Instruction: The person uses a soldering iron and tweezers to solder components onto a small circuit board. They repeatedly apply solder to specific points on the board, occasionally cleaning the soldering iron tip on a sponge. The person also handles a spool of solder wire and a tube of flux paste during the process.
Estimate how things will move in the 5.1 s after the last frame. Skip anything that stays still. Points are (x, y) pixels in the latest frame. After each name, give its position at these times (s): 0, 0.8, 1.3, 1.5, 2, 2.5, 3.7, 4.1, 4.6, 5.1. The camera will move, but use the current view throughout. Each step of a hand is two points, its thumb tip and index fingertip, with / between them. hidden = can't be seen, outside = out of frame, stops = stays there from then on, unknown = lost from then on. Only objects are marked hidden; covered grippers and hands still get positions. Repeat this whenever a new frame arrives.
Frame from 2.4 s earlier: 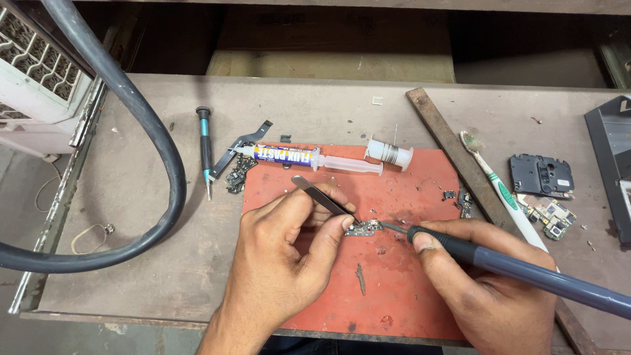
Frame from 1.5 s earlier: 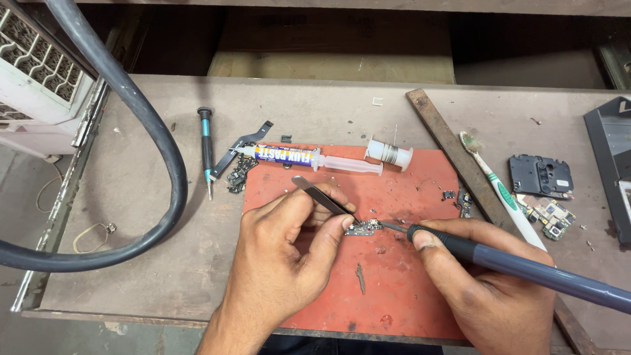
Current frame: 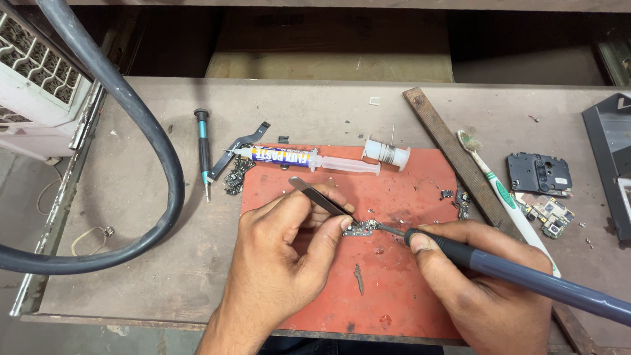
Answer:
left hand: (341, 220)/(336, 208) (340, 219)/(337, 208) (340, 219)/(335, 208) (339, 219)/(336, 205) (341, 220)/(332, 217) (340, 219)/(337, 209) (340, 222)/(338, 211) (341, 223)/(336, 211) (341, 222)/(328, 224) (341, 224)/(330, 223)

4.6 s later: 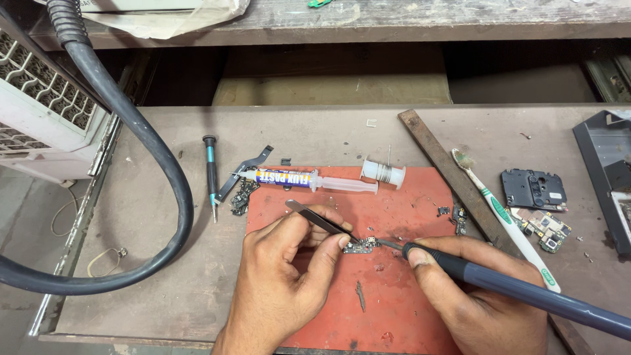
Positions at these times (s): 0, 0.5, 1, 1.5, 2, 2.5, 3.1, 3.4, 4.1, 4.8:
dark metal tweezers: (321, 221) (322, 221) (323, 219) (324, 221) (335, 218) stops
left hand: (341, 238)/(328, 241) (341, 240)/(330, 239) (341, 239)/(330, 240) (342, 237)/(336, 232) (349, 236)/(343, 233) (351, 235)/(343, 238) (350, 235)/(343, 239) (351, 234)/(344, 237) (352, 233)/(340, 241) (352, 233)/(345, 237)

